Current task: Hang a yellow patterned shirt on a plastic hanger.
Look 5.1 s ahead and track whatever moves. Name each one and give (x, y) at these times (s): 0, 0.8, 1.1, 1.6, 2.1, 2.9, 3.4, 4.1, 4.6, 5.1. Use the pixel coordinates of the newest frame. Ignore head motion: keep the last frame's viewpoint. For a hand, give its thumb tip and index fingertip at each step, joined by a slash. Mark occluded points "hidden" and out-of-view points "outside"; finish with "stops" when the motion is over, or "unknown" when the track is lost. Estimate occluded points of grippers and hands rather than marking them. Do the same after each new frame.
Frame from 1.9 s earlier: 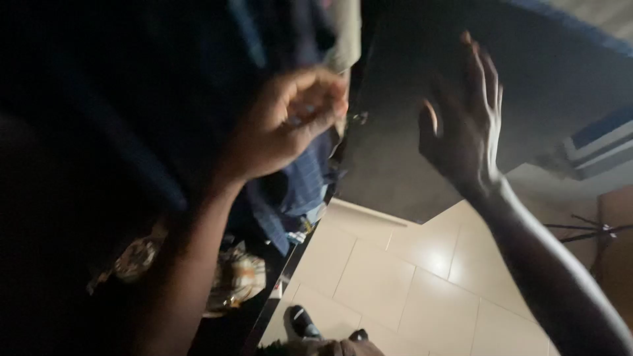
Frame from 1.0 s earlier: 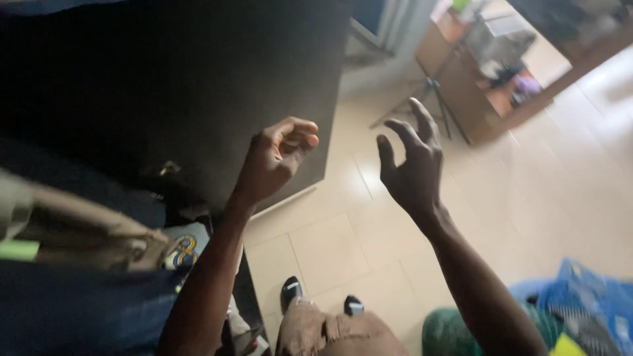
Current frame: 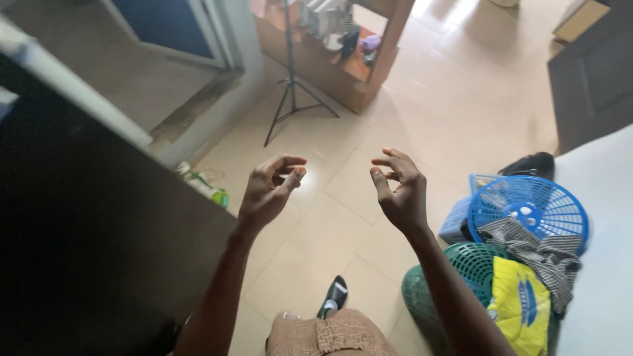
left hand: (303, 168)/(304, 163) (411, 37)/(413, 42) outside outside outside outside outside outside outside outside
right hand: (375, 170)/(375, 162) (460, 53)/(459, 53) (473, 16)/(470, 18) outside outside outside outside outside outside outside

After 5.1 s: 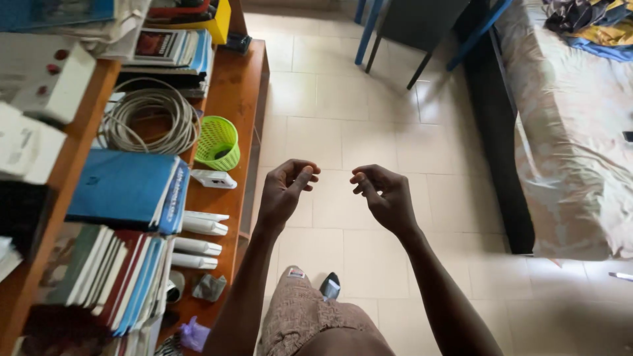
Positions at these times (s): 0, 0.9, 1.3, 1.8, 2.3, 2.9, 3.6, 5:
left hand: (310, 169)/(316, 169) (344, 1)/(349, 7) outside outside outside outside outside outside
right hand: (358, 178)/(354, 178) (379, 23)/(375, 26) outside outside outside outside outside outside

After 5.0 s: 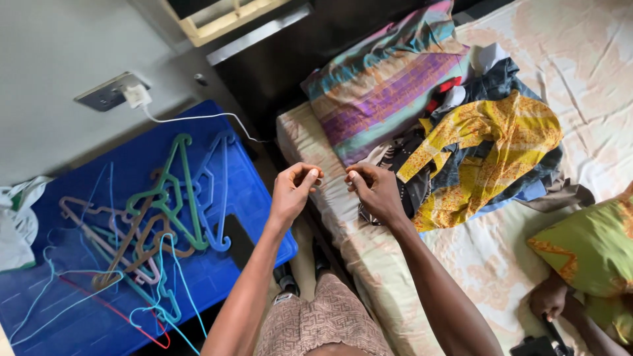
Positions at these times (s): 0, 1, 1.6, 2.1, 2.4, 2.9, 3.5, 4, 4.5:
yellow patterned shirt: (497, 150) (497, 150) (498, 133) (454, 131) (427, 138) (358, 152) (307, 153) (266, 206) (149, 253)
left hand: (316, 171)/(321, 172) (365, 145)/(364, 148) (368, 148)/(368, 150) (336, 134)/(335, 135) (333, 167)/(334, 166) (302, 147)/(304, 128) (256, 168)/(263, 149) (191, 216)/(229, 205) (66, 307)/(48, 270)
right hand: (353, 174)/(347, 171) (413, 163)/(426, 167) (390, 149)/(395, 157) (332, 169)/(329, 178) (393, 129)/(384, 123) (295, 202)/(286, 193) (332, 160)/(342, 129) (263, 220)/(261, 194) outside/(158, 320)

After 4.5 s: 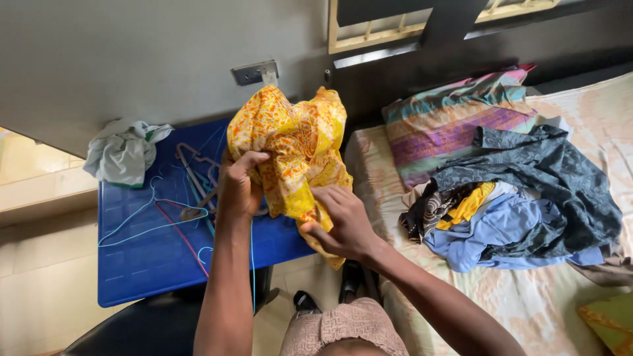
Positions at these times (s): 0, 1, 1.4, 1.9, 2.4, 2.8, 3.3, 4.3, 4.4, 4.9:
yellow patterned shirt: (295, 158) (167, 246) (117, 280) (151, 258) (224, 197) (247, 181) (205, 180) (180, 174) (180, 175) (195, 182)
left hand: (262, 156)/(260, 129) (115, 240)/(88, 207) (35, 267)/(35, 231) (54, 246)/(46, 220) (116, 187)/(105, 165) (163, 173)/(161, 164) (127, 153)/(109, 138) (107, 138)/(109, 135) (129, 137)/(134, 132) (193, 136)/(185, 121)
right hand: (300, 229)/(311, 190) (259, 193)/(251, 179) (241, 196)/(231, 191) (273, 174)/(260, 163) (330, 115)/(316, 103) (343, 100)/(333, 95) (291, 125)/(282, 127) (190, 100)/(197, 108) (185, 105)/(194, 113) (215, 135)/(203, 127)

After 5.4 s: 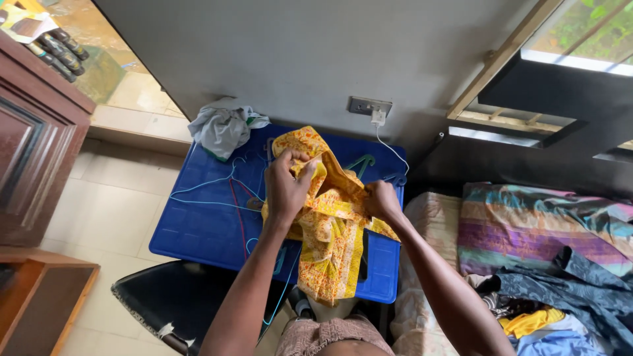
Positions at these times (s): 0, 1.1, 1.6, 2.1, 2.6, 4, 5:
yellow patterned shirt: (326, 213) (344, 226) (331, 230) (325, 241) (304, 290) (354, 256) (325, 234)
left hand: (314, 161)/(305, 160) (303, 192)/(304, 181) (269, 256)/(267, 228) (233, 355)/(230, 321) outside (316, 251)/(323, 230) (299, 136)/(296, 139)
right hand: (362, 195)/(365, 192) (397, 231)/(385, 204) (415, 206)/(404, 193) (444, 277)/(437, 264) outside (466, 219)/(458, 199) (354, 136)/(358, 120)

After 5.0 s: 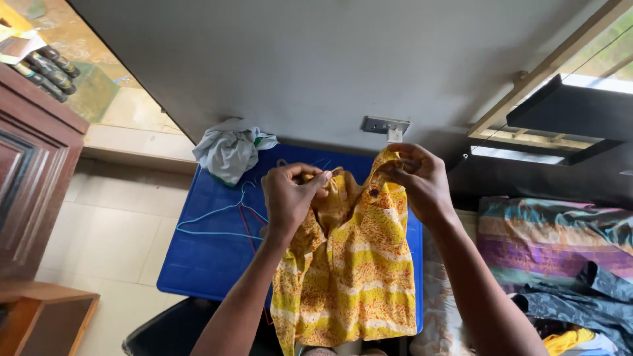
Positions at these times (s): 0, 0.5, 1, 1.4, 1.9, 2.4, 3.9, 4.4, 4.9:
yellow patterned shirt: (346, 262) (344, 260) (343, 247) (343, 247) (343, 247) (343, 247) (341, 240) (345, 243) (351, 256)
light blue plastic hanger: hidden hidden hidden hidden hidden hidden (300, 301) (283, 296) (273, 251)
left hand: (327, 172)/(323, 174) (323, 171)/(322, 171) (322, 184)/(319, 178) (342, 206)/(342, 204) (313, 231)/(312, 229) (257, 276)/(259, 276) (291, 300)/(282, 298) (270, 290)/(271, 285) (266, 264)/(261, 254)
right hand: (386, 168)/(389, 150) (378, 167)/(377, 151) (381, 180)/(378, 162) (384, 208)/(379, 197) (360, 236)/(357, 225) (283, 285)/(278, 274) (321, 319)/(308, 304) (326, 315)/(317, 307) (302, 264)/(300, 252)

